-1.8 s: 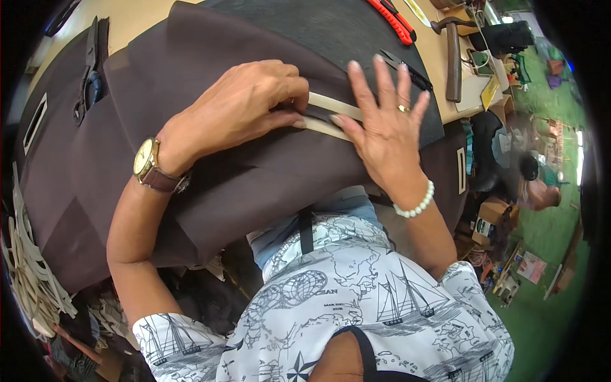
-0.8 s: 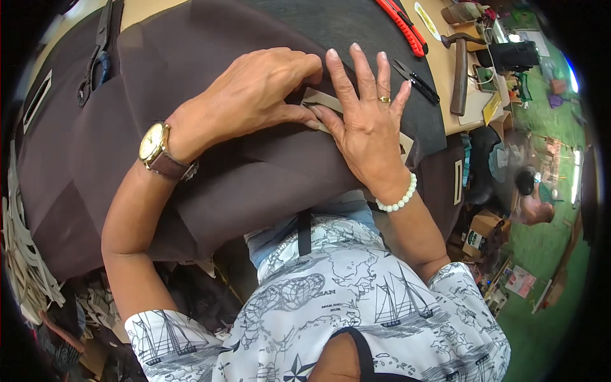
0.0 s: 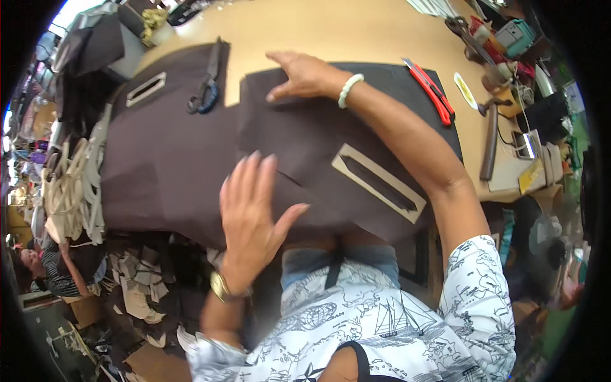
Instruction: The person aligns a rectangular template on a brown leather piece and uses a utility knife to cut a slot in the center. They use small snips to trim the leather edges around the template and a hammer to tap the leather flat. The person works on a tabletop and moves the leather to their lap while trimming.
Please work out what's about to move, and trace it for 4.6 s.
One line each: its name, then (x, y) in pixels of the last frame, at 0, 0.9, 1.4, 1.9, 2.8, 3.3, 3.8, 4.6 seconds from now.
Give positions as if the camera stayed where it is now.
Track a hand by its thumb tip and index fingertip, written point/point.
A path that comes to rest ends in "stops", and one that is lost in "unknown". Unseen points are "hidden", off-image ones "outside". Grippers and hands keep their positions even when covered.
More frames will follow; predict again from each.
brown leather piece with beige slot frame: (305, 162) (341, 146) (319, 154) (327, 150) (323, 149) (315, 152) (302, 156) (317, 148)
left hand: (297, 204)/(266, 158) (376, 58)/(383, 36) (358, 195)/(355, 191) (360, 190)/(357, 190) (351, 202)/(354, 194) (315, 208)/(308, 203) (299, 211)/(283, 200) (295, 215)/(280, 206)
right hand: (269, 98)/(268, 54) (477, 176)/(484, 161) (384, 187)/(382, 174) (382, 190)/(381, 173) (371, 186)/(374, 158) (338, 193)/(342, 157) (338, 193)/(340, 157) (430, 119)/(451, 101)

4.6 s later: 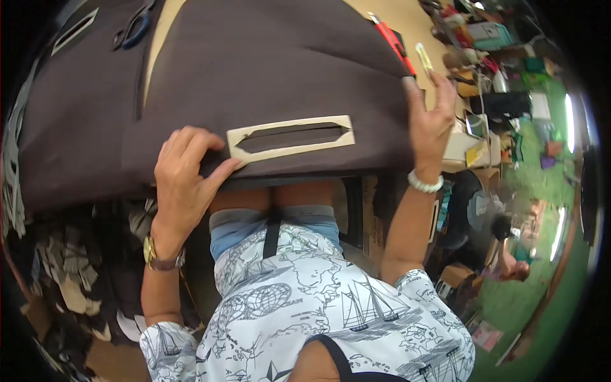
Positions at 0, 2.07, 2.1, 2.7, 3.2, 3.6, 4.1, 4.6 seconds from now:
brown leather piece with beige slot frame: (277, 81) (310, 76) (312, 76) (327, 73) (331, 63) (325, 65) (288, 60) (148, 274)
hammer with wooden handle: hidden (384, 146) (379, 156) (419, 134) (455, 110) (456, 123) stops
left hand: (237, 162)/(220, 148) (302, 157)/(269, 103) (301, 157)/(268, 103) (288, 159)/(254, 100) (228, 138)/(205, 102) (190, 143)/(182, 130) (54, 197)/(45, 184) (114, 344)/(117, 343)
right hand: (406, 82)/(431, 73) (377, 190)/(391, 178) (379, 191)/(393, 178) (417, 167)/(427, 166) (446, 121)/(452, 129) (429, 79)/(431, 74) (464, 115)/(451, 102) (197, 309)/(198, 303)

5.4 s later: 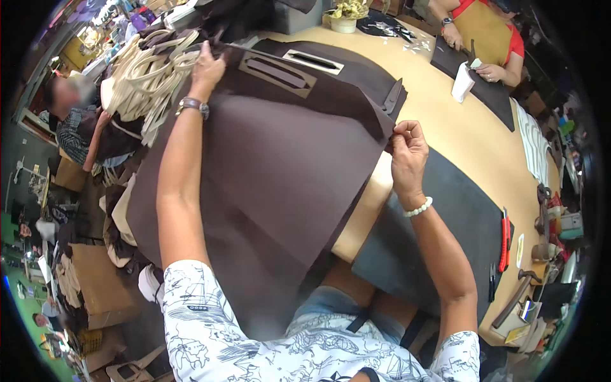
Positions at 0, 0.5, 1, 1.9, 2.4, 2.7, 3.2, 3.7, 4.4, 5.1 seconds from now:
brown leather piece with beige slot frame: (272, 172) (322, 120) (310, 122) (317, 116) (321, 115) (324, 115) (321, 123) (308, 122) (300, 123) (348, 153)
large scissors with blue handles: (392, 97) (392, 97) (392, 97) (398, 82) (398, 85) (398, 86) (396, 107) (397, 109) (341, 112) (340, 107)
left hand: (231, 48)/(203, 40) (279, 43)/(251, 26) (264, 61)/(243, 53) (310, 63)/(302, 52) (306, 62)/(299, 53) (305, 62)/(299, 52) (338, 72)/(327, 59) (352, 77)/(331, 59) (352, 86)/(330, 61) (306, 60)/(302, 45)
right hand: (393, 130)/(394, 129) (389, 97)/(395, 90) (389, 109)/(392, 95) (387, 107)/(392, 92) (386, 106)/(390, 92) (386, 106)/(389, 94) (398, 103)/(402, 88) (388, 100)/(407, 97) (349, 88)/(362, 76) (426, 297)/(445, 285)

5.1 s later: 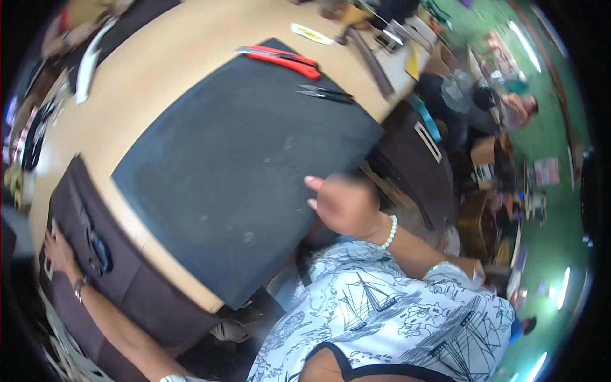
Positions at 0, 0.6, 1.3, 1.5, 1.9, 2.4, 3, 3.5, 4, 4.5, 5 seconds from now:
brown leather piece with beige slot frame: (415, 172) (415, 172) (426, 171) (428, 173) (429, 165) (430, 156) (406, 165) (286, 184) (280, 184) (295, 192) (314, 200)
brown leather piece with beige slot frame: hidden hidden hidden hidden hidden hidden (448, 191) (415, 178) (420, 174) (426, 169) (426, 169)
left hand: (59, 226)/(46, 223) (119, 278)/(64, 246) (365, 173)/(312, 129) (396, 181)/(370, 155) (406, 180)/(392, 168) (403, 148)/(392, 150) (367, 176)/(366, 161) (198, 216)/(173, 205) (190, 224)/(178, 219) (207, 213)/(187, 201) (221, 203)/(157, 137)
right hand: (310, 209)/(303, 184) (359, 194)/(383, 157) (397, 157)/(397, 147) (421, 150)/(409, 151) (439, 148)/(431, 148) (410, 169)/(400, 160) (434, 148)/(435, 151) (429, 151)/(440, 146) (421, 162)/(418, 163) (339, 168)/(342, 141) (319, 245)/(306, 244)

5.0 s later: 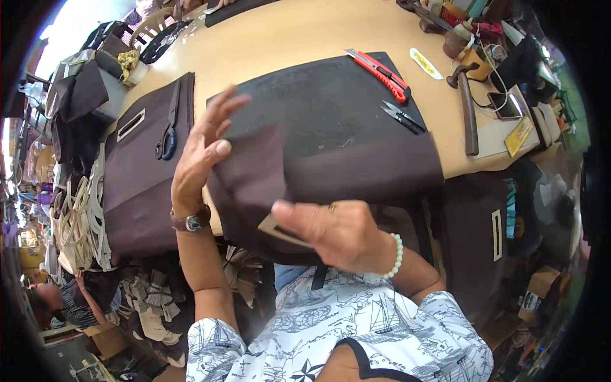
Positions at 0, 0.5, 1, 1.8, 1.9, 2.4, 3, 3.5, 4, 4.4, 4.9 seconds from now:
brown leather piece with beige slot frame: (320, 186) (290, 246) (223, 276) (209, 268) (222, 237) (273, 167) (287, 170) (269, 166) (269, 166) (272, 173) (261, 177)
red utility knife: (381, 74) (381, 74) (381, 74) (381, 74) (381, 74) (381, 74) (381, 74) (381, 74) (381, 74) (379, 63) (303, 121)
left hand: (234, 142)/(227, 87) (226, 242)/(267, 227) (146, 305)/(144, 298) (95, 168)/(85, 162) (137, 121)/(138, 114) (222, 63)/(218, 46) (351, 216)/(330, 162) (363, 179)/(347, 140) (274, 151)/(266, 107) (266, 114)/(267, 93) (277, 123)/(270, 89)
right hand: (302, 226)/(276, 206) (269, 298)/(229, 307) (229, 309)/(185, 295) (281, 231)/(270, 221) (316, 199)/(311, 183) (389, 160)/(407, 134) (407, 155)/(438, 127) (451, 162)/(375, 112) (415, 113)/(418, 99) (384, 71)/(397, 70) (323, 136)/(299, 103)

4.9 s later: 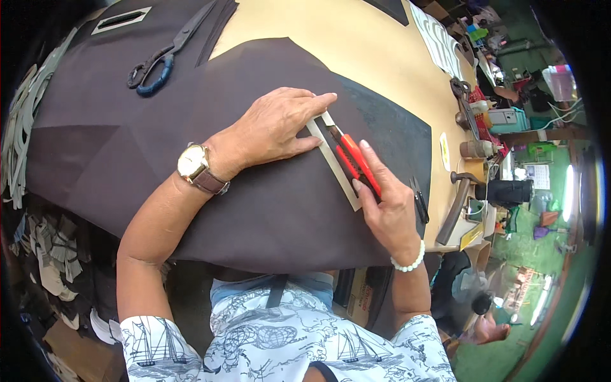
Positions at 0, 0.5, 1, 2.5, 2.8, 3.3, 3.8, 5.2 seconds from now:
brown leather piece with beige slot frame: (263, 186) (260, 189) (268, 187) (272, 190) (278, 191) (279, 180) (292, 190) (274, 183)
red utility knife: (355, 160) (344, 153) (347, 129) (371, 179) (387, 206) (415, 180) (421, 144) (421, 144)
small black thread snips: (419, 201) (419, 201) (419, 201) (419, 201) (419, 201) (419, 201) (419, 201) (346, 150)
left hand: (311, 133)/(333, 95) (312, 136)/(331, 95) (311, 137)/(335, 89) (313, 133)/(330, 81) (312, 135)/(324, 83) (239, 70)/(215, 35) (240, 66)/(237, 79) (311, 115)/(289, 103)
right hand: (359, 183)/(364, 140) (355, 176)/(352, 137) (371, 143)/(353, 123) (389, 191)/(369, 163) (407, 228)/(384, 191) (415, 202)/(416, 169) (427, 146)/(440, 144) (352, 140)/(349, 135)

